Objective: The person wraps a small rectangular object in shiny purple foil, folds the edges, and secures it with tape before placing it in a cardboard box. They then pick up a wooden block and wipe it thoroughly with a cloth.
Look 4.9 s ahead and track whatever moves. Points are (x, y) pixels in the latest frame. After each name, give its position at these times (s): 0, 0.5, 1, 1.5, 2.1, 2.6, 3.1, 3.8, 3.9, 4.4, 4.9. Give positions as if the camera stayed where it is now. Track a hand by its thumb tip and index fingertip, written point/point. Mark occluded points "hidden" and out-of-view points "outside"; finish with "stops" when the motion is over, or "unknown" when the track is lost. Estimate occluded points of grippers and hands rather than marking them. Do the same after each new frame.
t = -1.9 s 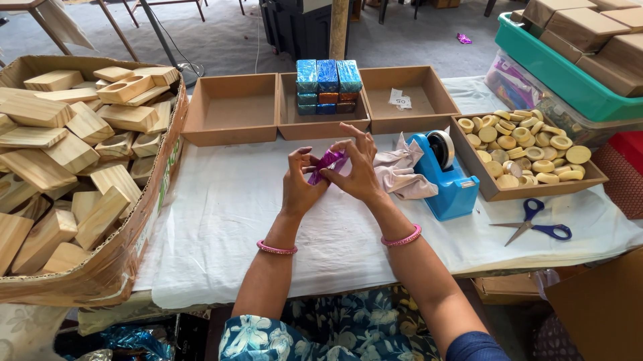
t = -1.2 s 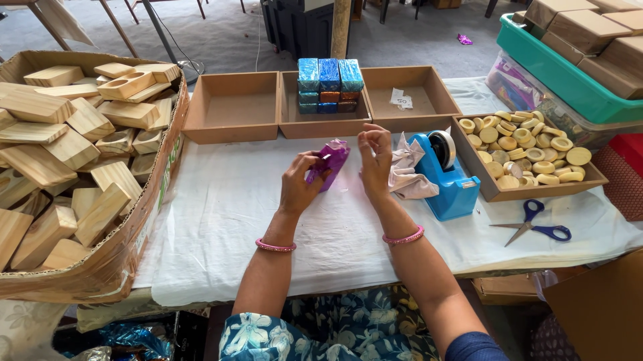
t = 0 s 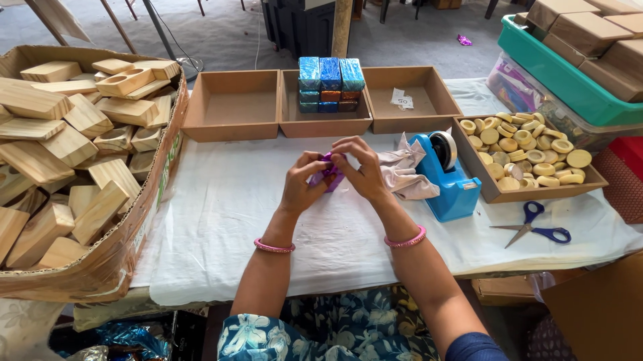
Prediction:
purple foil-wrapped block: (330, 172) (333, 173) (325, 170) (331, 172) (332, 173) (329, 176) (321, 189) (321, 173) (319, 170) (335, 172) (325, 167)
left hand: (331, 177)/(330, 164) (336, 181)/(335, 168) (325, 168)/(323, 157) (328, 177)/(328, 166) (324, 180)/(329, 170) (339, 170)/(331, 167) (327, 164)/(316, 165) (337, 175)/(300, 138) (338, 174)/(300, 146) (342, 178)/(318, 160) (330, 169)/(315, 156)
right hand: (334, 157)/(334, 152) (341, 155)/(346, 138) (334, 158)/(343, 145) (351, 147)/(340, 151) (345, 147)/(342, 149) (340, 150)/(339, 152) (351, 158)/(352, 159) (342, 162)/(346, 152) (336, 162)/(344, 150) (367, 138)/(363, 135) (332, 162)/(341, 153)

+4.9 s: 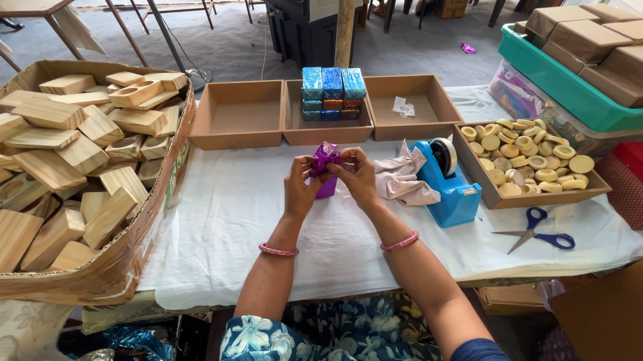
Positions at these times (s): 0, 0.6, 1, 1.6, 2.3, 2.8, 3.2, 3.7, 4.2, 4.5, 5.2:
purple foil-wrapped block: (325, 170) (324, 179) (325, 181) (324, 186) (328, 177) (329, 176) (328, 176) (330, 174) (325, 172) (325, 172) (319, 171)
left hand: (329, 172)/(315, 160) (322, 169)/(324, 169) (320, 171)/(318, 151) (318, 170)/(321, 167) (327, 173)/(325, 162) (330, 170)/(329, 162) (329, 169)/(325, 162) (328, 171)/(325, 161) (336, 173)/(301, 138) (330, 174)/(325, 149) (324, 167)/(316, 161)
right hand: (331, 166)/(340, 156) (331, 169)/(333, 162) (334, 169)/(330, 165) (328, 184)/(322, 168) (388, 170)/(388, 161) (477, 176)/(473, 180) (486, 188)/(481, 191) (401, 204)/(396, 203) (331, 157)/(340, 135) (329, 160)/(341, 136) (341, 179)/(335, 161)

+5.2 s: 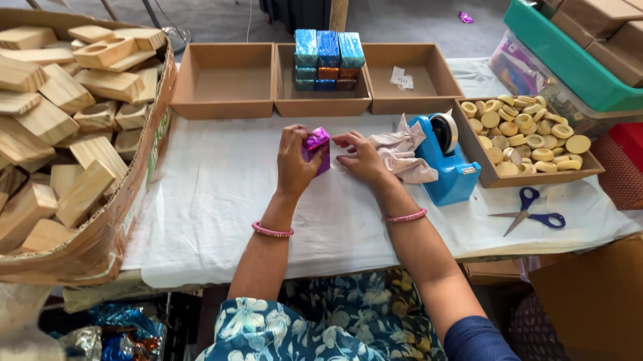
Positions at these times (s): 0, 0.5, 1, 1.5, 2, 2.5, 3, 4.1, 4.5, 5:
purple foil-wrapped block: (318, 150) (337, 140) (373, 117) (337, 100) (321, 59) (329, 46) (346, 46) (337, 47) (297, 78) (297, 78)
left hand: (323, 147)/(315, 139) (322, 155)/(326, 136) (309, 137)/(301, 119) (280, 125)/(260, 109) (264, 84)/(263, 73) (283, 76)/(273, 65) (294, 87)/(293, 70) (280, 79)/(278, 74) (298, 110)/(279, 77) (188, 67)/(147, 35)
right hand: (338, 158)/(332, 139) (320, 158)/(331, 129) (321, 157)/(329, 145) (323, 162)/(328, 154) (325, 163)/(328, 157) (325, 167)/(329, 159) (325, 166)/(329, 157) (327, 163)/(331, 156) (322, 163)/(326, 157) (368, 144)/(371, 145)

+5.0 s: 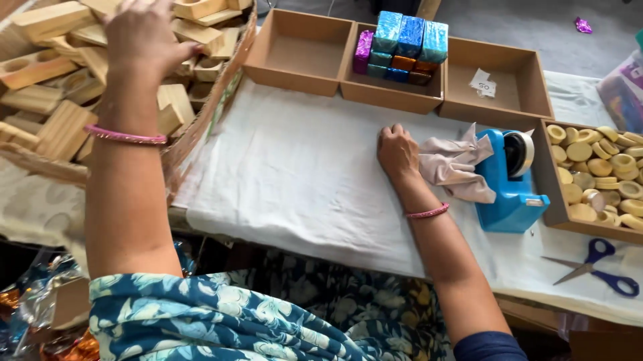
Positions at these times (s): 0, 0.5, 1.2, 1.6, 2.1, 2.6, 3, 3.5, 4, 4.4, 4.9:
wooden block with swivel lid: (141, 135) (132, 153) (220, 94) (311, 146) (325, 147) (345, 170) (349, 173) (328, 117) (334, 118) (298, 112) (340, 124)
pale pink cloth: (455, 166) (455, 166) (412, 165) (370, 147) (356, 139) (386, 110) (394, 120) (341, 145) (355, 147) (335, 166) (363, 126)
left hand: (203, 52)/(164, 20) (188, 124)/(157, 111) (209, 81)/(209, 69) (300, 121)/(285, 106) (327, 121)/(311, 114) (357, 133)/(374, 154) (357, 137)/(373, 147) (317, 125)/(347, 122) (335, 127)/(340, 113) (313, 124)/(307, 117) (343, 129)/(354, 126)
right hand: (383, 136)/(386, 137) (382, 141)/(383, 137) (391, 144)/(411, 130) (367, 130)/(365, 122) (347, 143)/(344, 130) (380, 127)/(382, 103) (400, 116)/(397, 108) (335, 150)/(338, 132) (359, 130)/(360, 125) (327, 154)/(332, 138) (367, 128)/(372, 109)

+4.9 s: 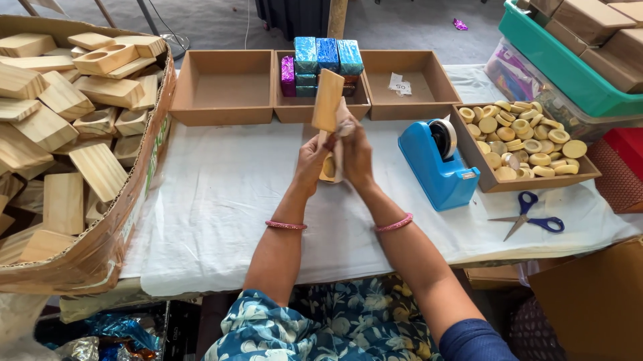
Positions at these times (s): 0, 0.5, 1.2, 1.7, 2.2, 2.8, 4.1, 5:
wooden block with swivel lid: (329, 125) (279, 131) (321, 134) (301, 122) (319, 156) (317, 149) (326, 161) (302, 126)
pale pink cloth: (344, 130) (330, 174) (340, 134) (321, 140) (350, 109) (330, 121) (363, 104) (320, 141)
left hand: (324, 135)/(334, 133) (280, 128)/(285, 129) (321, 135)/(317, 142) (313, 134)/(316, 133) (302, 130)/(329, 144) (297, 130)/(321, 137) (316, 134)/(334, 147) (281, 126)/(304, 123)
right hand: (347, 133)/(349, 115) (322, 159)/(317, 149) (334, 141)/(342, 135) (325, 150)/(322, 136) (353, 134)/(344, 117) (337, 152)/(327, 139) (361, 128)/(357, 110) (311, 158)/(315, 130)

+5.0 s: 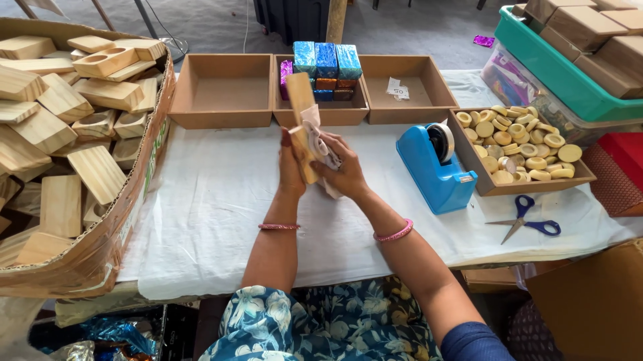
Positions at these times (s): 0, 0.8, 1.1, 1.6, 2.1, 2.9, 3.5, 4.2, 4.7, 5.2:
wooden block with swivel lid: (302, 130) (282, 125) (328, 116) (337, 118) (331, 118) (317, 115) (279, 123) (302, 122) (318, 119) (327, 153)
pale pink cloth: (320, 145) (317, 171) (334, 157) (334, 166) (327, 170) (324, 179) (318, 180) (325, 173) (319, 190) (334, 150)
left hand: (282, 131)/(305, 127) (261, 129)/(297, 129) (334, 158)/(319, 116) (328, 164)/(324, 116) (322, 162)/(324, 120) (307, 135)/(304, 124) (295, 134)/(283, 128) (311, 140)/(308, 129) (319, 140)/(310, 120) (329, 151)/(337, 140)
right hand: (312, 162)/(316, 134) (311, 183)/(309, 180) (342, 152)/(331, 144) (331, 153)/(329, 148) (332, 146)/(331, 138) (329, 152)/(326, 137) (316, 164)/(312, 150) (336, 145)/(335, 142) (325, 164)/(317, 144) (342, 147)/(330, 127)

